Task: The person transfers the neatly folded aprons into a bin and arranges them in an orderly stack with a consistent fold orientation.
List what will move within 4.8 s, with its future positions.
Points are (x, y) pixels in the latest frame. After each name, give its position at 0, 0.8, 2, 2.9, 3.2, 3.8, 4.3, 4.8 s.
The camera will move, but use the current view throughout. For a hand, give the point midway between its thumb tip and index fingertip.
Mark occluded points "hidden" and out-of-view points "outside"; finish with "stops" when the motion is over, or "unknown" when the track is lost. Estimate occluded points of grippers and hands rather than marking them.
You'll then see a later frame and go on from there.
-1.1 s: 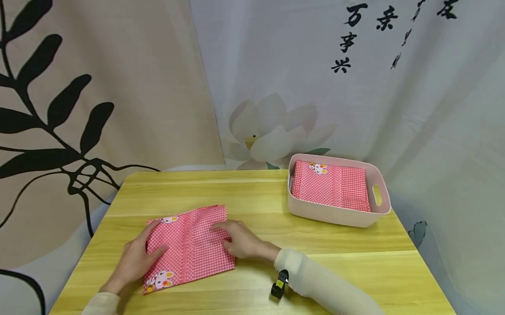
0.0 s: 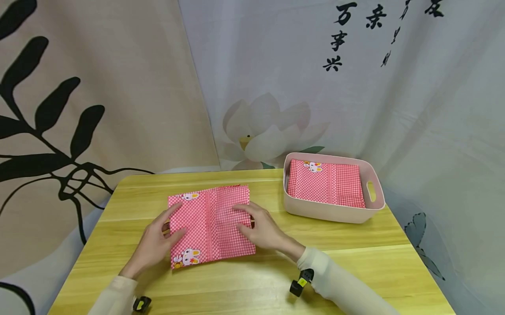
folded pink checkered apron: (211, 225) (229, 209) (268, 187) (292, 179) (297, 176) (310, 172) (319, 169) (322, 169)
left hand: (180, 215) (195, 198) (235, 174) (260, 163) (264, 160) (278, 156) (286, 154) (290, 154)
right hand: (230, 215) (249, 200) (289, 182) (312, 173) (315, 171) (328, 166) (337, 163) (340, 162)

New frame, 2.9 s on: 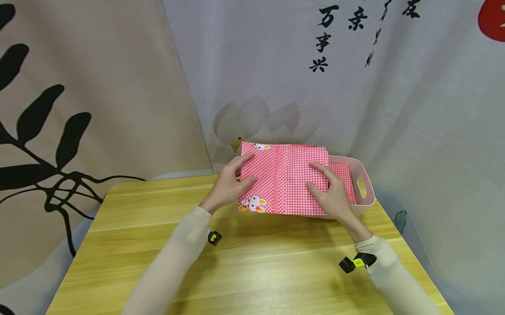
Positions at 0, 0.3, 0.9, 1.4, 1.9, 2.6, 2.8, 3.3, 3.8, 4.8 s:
folded pink checkered apron: (284, 179) (288, 176) (301, 171) (310, 168) (313, 168) (318, 168) (320, 170) (321, 174) stops
left hand: (252, 165) (256, 161) (269, 157) (277, 154) (281, 154) (288, 155) (289, 156) (289, 162) (288, 164) (288, 172)
right hand: (303, 172) (306, 170) (318, 165) (327, 162) (330, 161) (334, 161) (336, 163) (337, 169) (336, 170) (336, 176)

